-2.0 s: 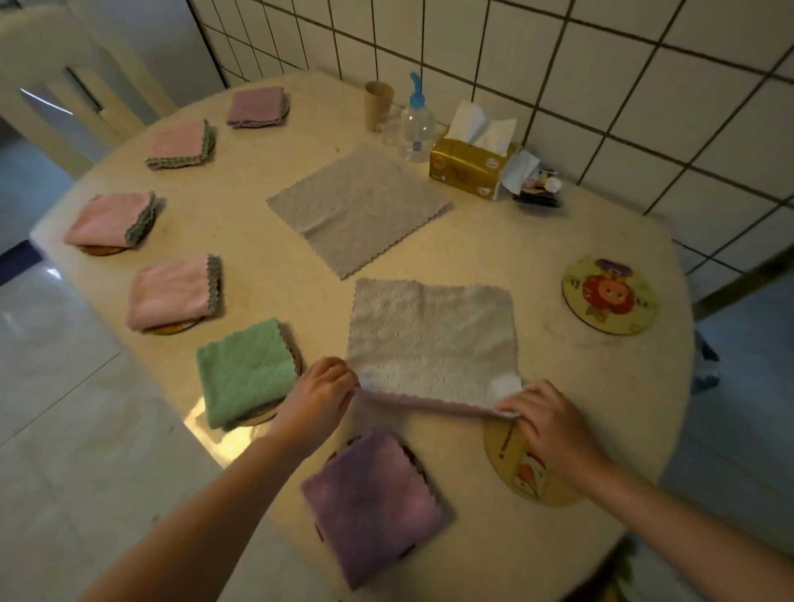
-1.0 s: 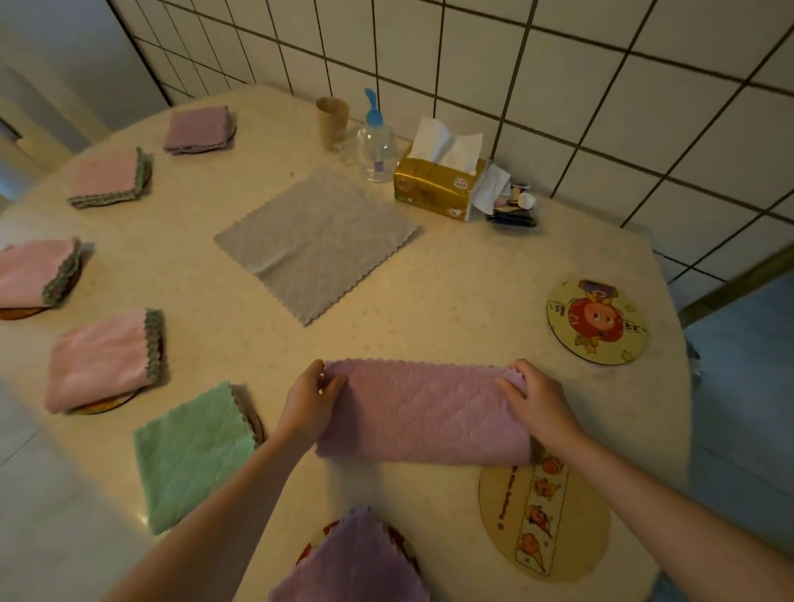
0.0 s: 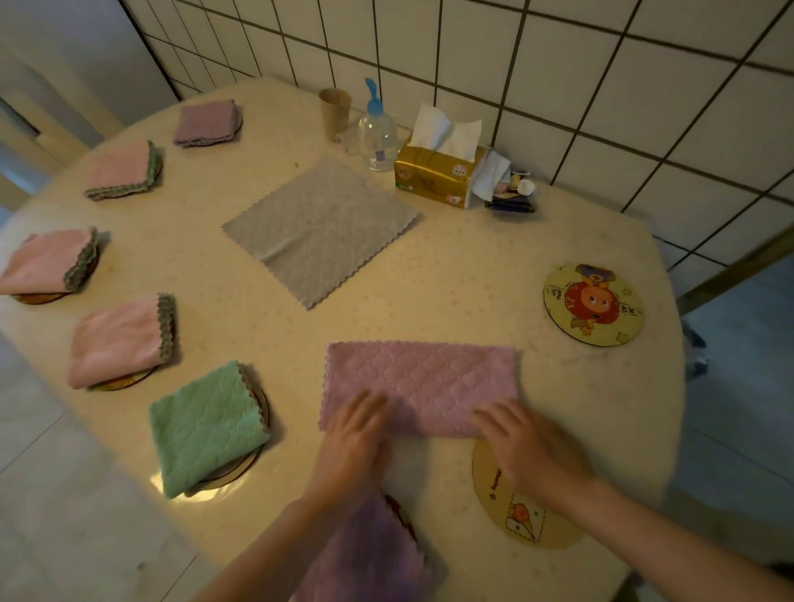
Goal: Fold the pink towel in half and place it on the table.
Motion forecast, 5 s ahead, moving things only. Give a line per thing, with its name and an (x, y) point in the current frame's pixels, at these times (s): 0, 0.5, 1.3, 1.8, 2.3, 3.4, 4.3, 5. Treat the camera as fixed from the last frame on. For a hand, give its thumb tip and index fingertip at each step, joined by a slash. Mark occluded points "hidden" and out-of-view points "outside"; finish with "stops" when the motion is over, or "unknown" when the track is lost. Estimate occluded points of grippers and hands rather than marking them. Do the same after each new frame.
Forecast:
purple and gray towel: (421, 389) (418, 385) (399, 420) (405, 435) (401, 417) (393, 419) (482, 410) (519, 465)
left hand: (388, 443)/(396, 404) (363, 455)/(359, 431) (424, 504)/(436, 464) (379, 486)/(380, 499) (355, 438)/(362, 447) (334, 399)/(318, 390) (447, 445)/(433, 408) (493, 516)/(496, 458)
right hand: (506, 453)/(473, 416) (528, 465)/(481, 428) (421, 481)/(409, 467) (461, 482)/(434, 453) (418, 371)/(415, 402) (411, 385)/(433, 376) (525, 400)/(545, 372) (571, 452)/(578, 448)

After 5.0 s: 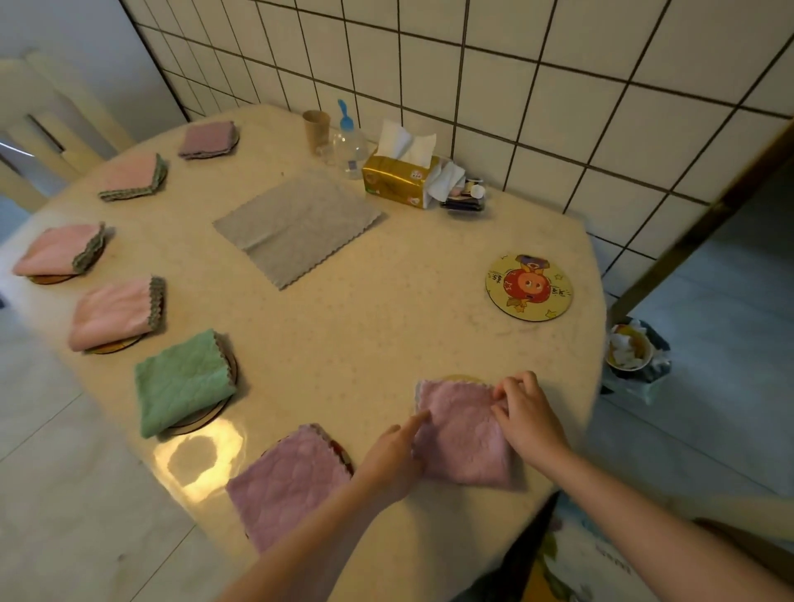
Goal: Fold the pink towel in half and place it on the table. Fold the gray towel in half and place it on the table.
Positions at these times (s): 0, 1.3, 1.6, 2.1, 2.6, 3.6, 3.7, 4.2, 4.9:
purple and gray towel: (464, 432) (479, 454) stops
purple and gray towel: (298, 227) (288, 218) (288, 209) (310, 237) (345, 317) (358, 327) (360, 326) (363, 326) (358, 320)
left hand: (421, 455)/(429, 408) (236, 262)/(261, 243) (250, 251)/(265, 233) (240, 259)/(259, 260) (260, 360)/(289, 344) (287, 311)/(278, 322) (291, 304)/(284, 315) (296, 297)/(293, 306) (333, 367)/(348, 338)
right hand: (495, 404)/(499, 400) (288, 273)/(284, 268) (270, 242)/(274, 240) (348, 278)/(340, 274) (412, 380)/(404, 371) (422, 296)/(423, 295) (424, 289)/(425, 290) (425, 287)/(428, 290) (424, 379)/(397, 353)

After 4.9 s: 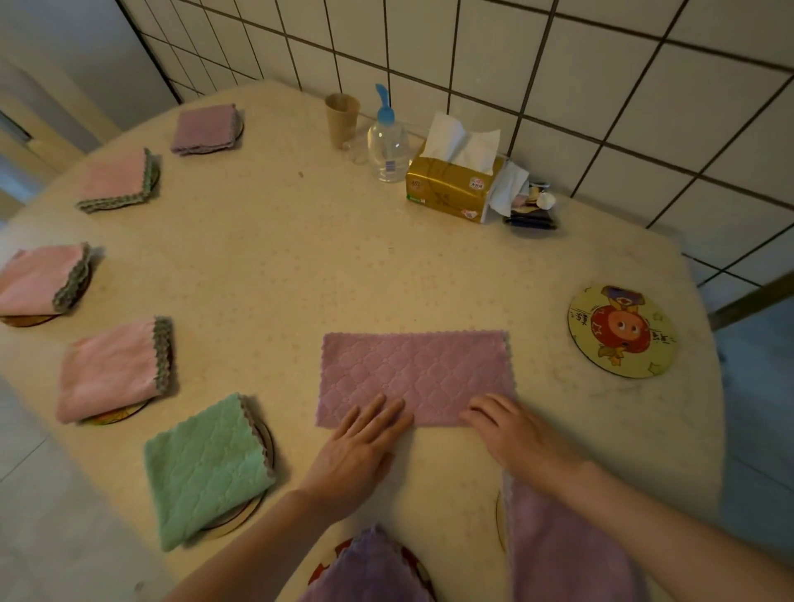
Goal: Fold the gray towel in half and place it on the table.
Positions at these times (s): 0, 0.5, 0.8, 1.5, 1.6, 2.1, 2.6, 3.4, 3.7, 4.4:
purple and gray towel: (417, 379) (416, 378) (416, 376) (378, 434) (374, 439) (357, 392) (360, 381) (364, 382) (361, 384) (439, 403)
left hand: (395, 449)/(410, 409) (336, 439)/(352, 417) (333, 401)/(343, 390) (349, 485)/(366, 464) (338, 488)/(358, 464) (327, 423)/(309, 460) (320, 382)/(315, 403) (330, 358)/(322, 336) (327, 360)/(323, 352) (394, 398)/(380, 397)
right hand: (504, 456)/(469, 423) (513, 440)/(465, 404) (516, 448)/(479, 429) (430, 456)/(395, 442) (439, 460)/(405, 452) (405, 423)/(402, 420) (407, 385)/(418, 396) (403, 389)/(417, 402) (382, 398)/(406, 401) (488, 393)/(498, 381)

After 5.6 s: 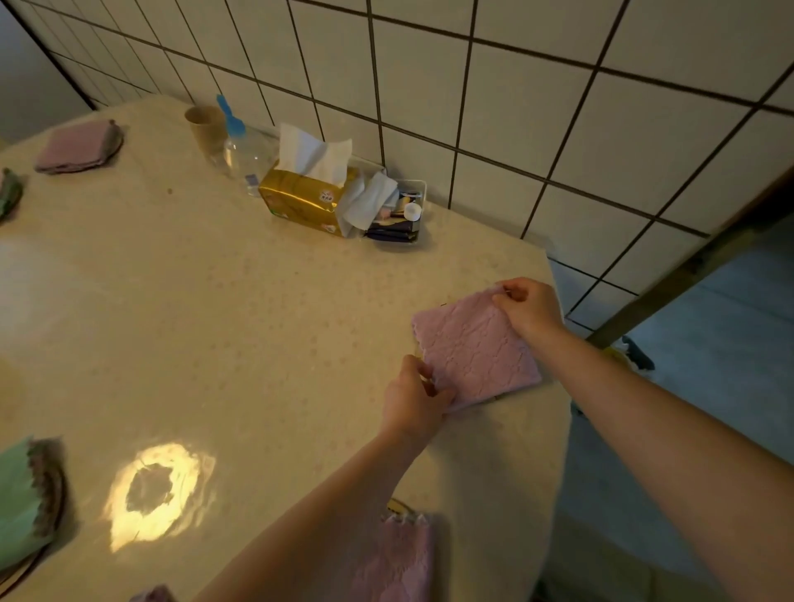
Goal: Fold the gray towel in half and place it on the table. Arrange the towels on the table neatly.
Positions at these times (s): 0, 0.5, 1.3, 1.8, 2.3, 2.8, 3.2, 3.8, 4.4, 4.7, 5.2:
purple and gray towel: (395, 561) (395, 561) (367, 587) (369, 575) (366, 573) (379, 563) stops
purple and gray towel: (476, 349) (473, 346) (475, 336) (479, 333) (477, 334) (480, 336) (500, 332) stops
purple and gray towel: (154, 595) (154, 595) (154, 595) (154, 595) (154, 595) (154, 595) (154, 595) outside outside outside outside
green towel: (22, 503) (22, 503) (22, 503) (22, 503) (22, 503) (22, 503) (22, 503) (17, 503) (17, 502) outside outside
left hand: (453, 384)/(432, 377) (346, 466)/(341, 449) (331, 558)/(317, 551) (338, 525)/(332, 519) (338, 525)/(328, 499) (245, 534)/(234, 515) (68, 584)/(70, 571) outside outside outside outside
right hand: (495, 293)/(496, 287) (510, 317)/(524, 318) (495, 341)/(505, 341) (497, 362)/(498, 339) (503, 358)/(527, 330) (486, 409)/(497, 382) (232, 595)/(227, 575) outside outside outside outside

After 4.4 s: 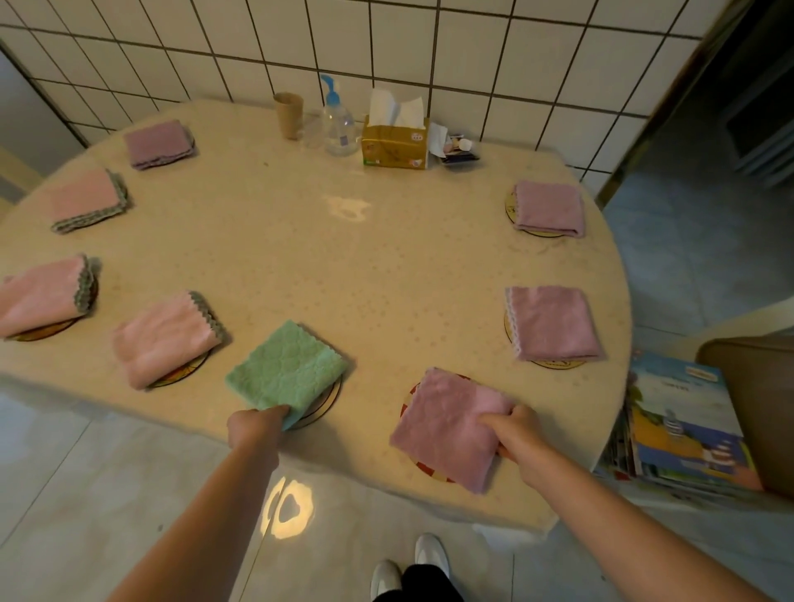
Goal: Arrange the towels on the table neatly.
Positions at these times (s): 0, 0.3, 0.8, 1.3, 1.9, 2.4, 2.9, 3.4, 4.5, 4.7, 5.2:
green towel: (288, 372) (291, 373) (300, 379) (301, 382) (296, 374) (296, 374) (296, 374) (296, 374) (296, 374) hidden hidden
pink towel with green edging: (167, 338) (167, 338) (167, 338) (167, 338) (167, 338) (179, 341) (165, 333) (171, 342) (184, 330) stops
pink towel with green edging: (45, 295) (45, 295) (45, 295) (45, 295) (45, 295) (65, 298) (53, 300) (50, 300) (49, 307) (73, 293) (73, 293)
left hand: (290, 403)/(275, 420) (297, 410)/(286, 423) (318, 414)/(308, 422) (304, 411)/(275, 433) (69, 362)/(71, 367) (48, 313)/(49, 314) (32, 320)/(30, 319) (21, 325)/(20, 321) (7, 261)/(13, 269) (13, 217)/(21, 224) (62, 158)/(65, 156)
right hand: (474, 417)/(492, 415) (476, 420)/(479, 387) (482, 422)/(487, 402) (488, 385)/(506, 361) (229, 328)/(235, 319) (180, 317)/(204, 323) (161, 317)/(172, 310) (165, 346)/(174, 335) (162, 274)/(181, 259) (147, 230)/(161, 222) (107, 181)/(128, 182)

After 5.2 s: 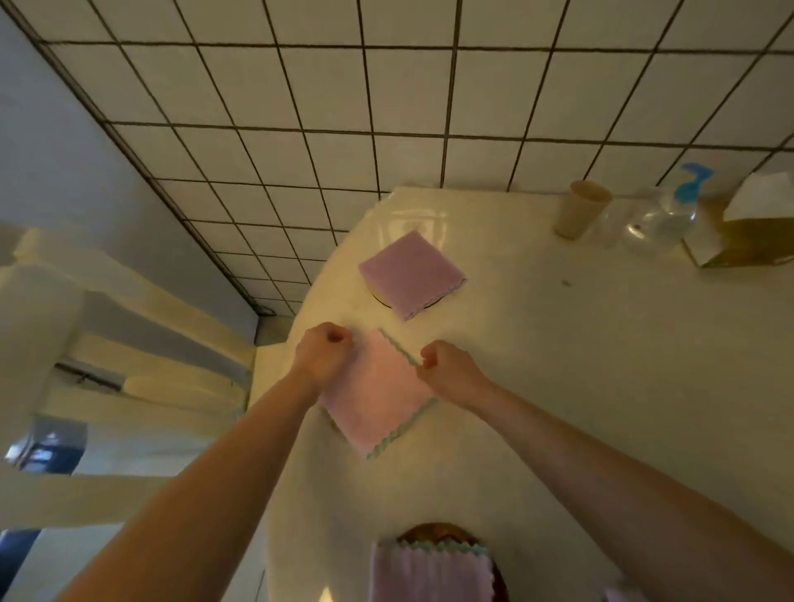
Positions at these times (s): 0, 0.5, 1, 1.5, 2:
left hand: (349, 345)/(357, 342) (387, 298)/(387, 293) (391, 283)/(395, 272) (389, 276)/(386, 254) (380, 270)/(358, 246)
right hand: (418, 367)/(424, 354) (394, 360)/(412, 348) (381, 365)/(387, 359) (386, 375)/(386, 366) (401, 386)/(413, 380)

